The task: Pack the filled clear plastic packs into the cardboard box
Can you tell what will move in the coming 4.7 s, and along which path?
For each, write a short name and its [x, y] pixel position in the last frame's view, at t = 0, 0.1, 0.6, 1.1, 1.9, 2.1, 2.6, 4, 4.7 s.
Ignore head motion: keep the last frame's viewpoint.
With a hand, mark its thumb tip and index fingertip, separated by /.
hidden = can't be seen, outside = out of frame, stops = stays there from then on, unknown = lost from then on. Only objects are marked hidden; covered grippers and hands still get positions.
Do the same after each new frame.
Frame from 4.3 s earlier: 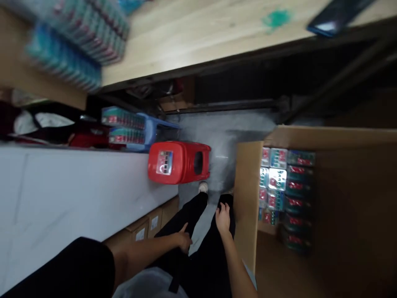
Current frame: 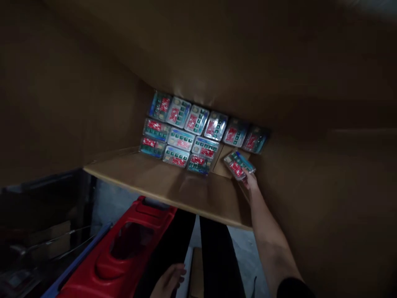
filled clear plastic packs, small bunch: [239, 165] [243, 175] hidden hidden outside outside outside outside outside
right hand: [240, 167]/[242, 168] [245, 177]/[248, 177] unknown

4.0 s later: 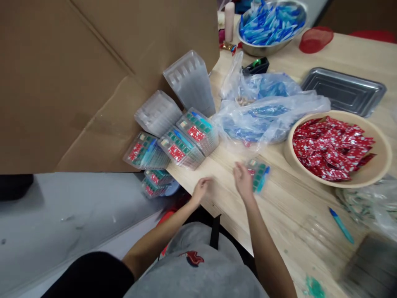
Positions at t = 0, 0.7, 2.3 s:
left hand: [210, 179]/[210, 179] [182, 165]/[184, 164] [174, 161]/[184, 159]
right hand: [234, 170]/[235, 164] [201, 169]/[201, 158] [210, 158]/[209, 156]

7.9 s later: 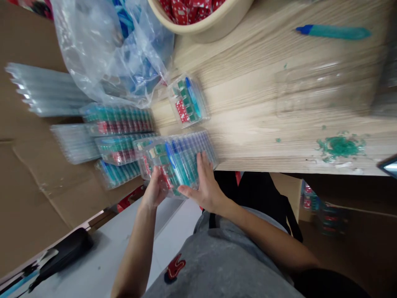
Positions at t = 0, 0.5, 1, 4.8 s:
tall stack of filled clear packs: [183, 163] [181, 164] [181, 164] [164, 246]
left hand: [156, 161]/[171, 166] [150, 165]/[167, 166] [150, 166]/[162, 168] unknown
right hand: [176, 188]/[196, 152] [168, 195]/[192, 155] [167, 199]/[191, 157] [187, 207]/[169, 211]

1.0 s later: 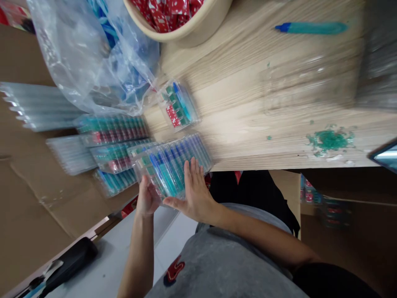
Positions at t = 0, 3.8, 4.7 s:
tall stack of filled clear packs: [175, 167] [157, 251] [160, 247]
right hand: [160, 204]/[184, 160] [173, 211]/[161, 215] [168, 258]/[167, 209]

